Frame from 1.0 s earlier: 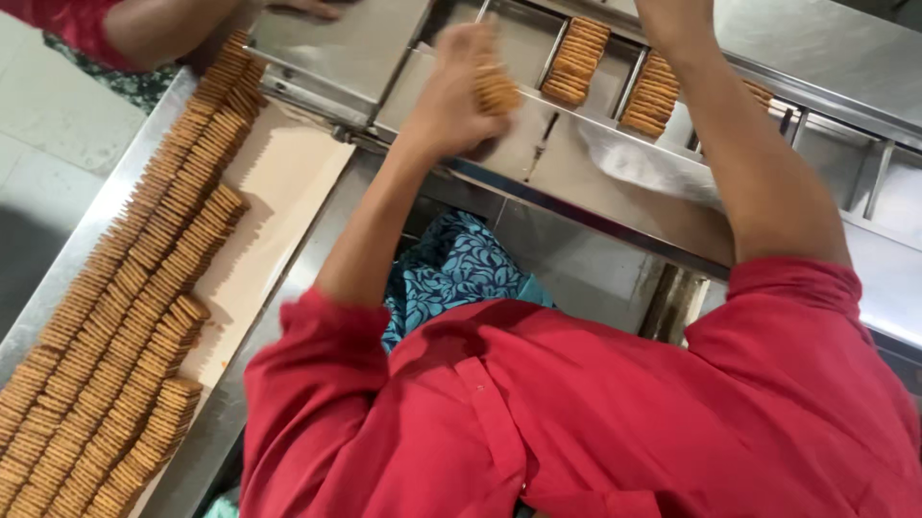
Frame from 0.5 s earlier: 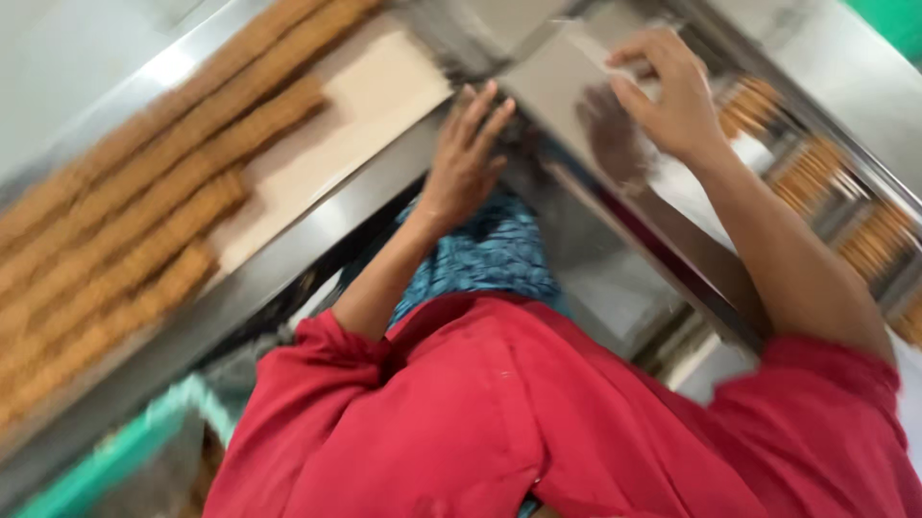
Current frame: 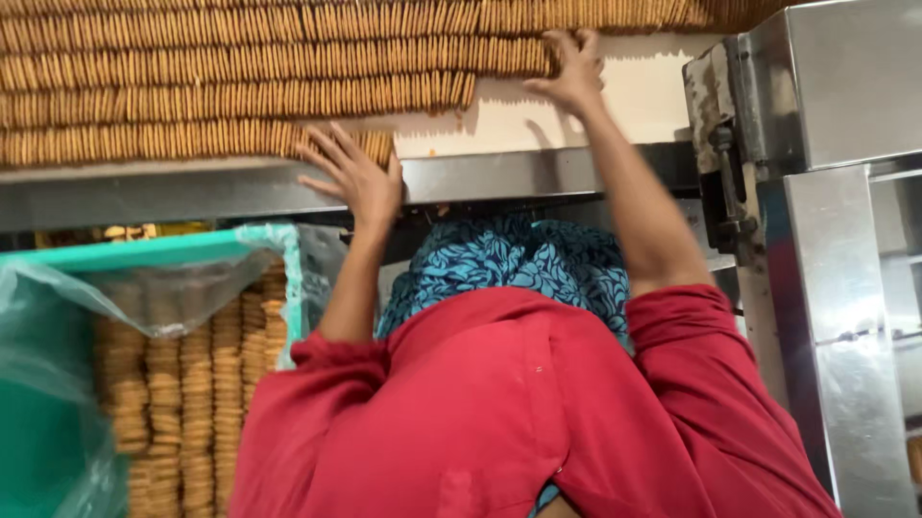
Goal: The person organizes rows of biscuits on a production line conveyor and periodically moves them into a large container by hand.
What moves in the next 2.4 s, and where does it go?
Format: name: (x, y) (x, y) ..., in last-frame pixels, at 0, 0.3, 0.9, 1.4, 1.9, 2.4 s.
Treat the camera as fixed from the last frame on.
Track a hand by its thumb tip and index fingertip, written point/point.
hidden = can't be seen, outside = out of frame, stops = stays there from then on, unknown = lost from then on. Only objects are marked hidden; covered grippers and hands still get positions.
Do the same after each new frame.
stack of biscuits: (357, 145) (385, 154) (757, 174) outside hidden hidden
stack of biscuits: (527, 56) (562, 113) outside outside hidden hidden
left hand: (400, 152)/(330, 124) (413, 185)/(375, 132) (587, 171)/(582, 89) (902, 258)/outside (564, 206)/(585, 179) (411, 130)/(402, 105)
right hand: (530, 87)/(548, 42) (543, 129)/(558, 103) (909, 228)/outside outside (666, 212)/(660, 185) (445, 113)/(464, 64)

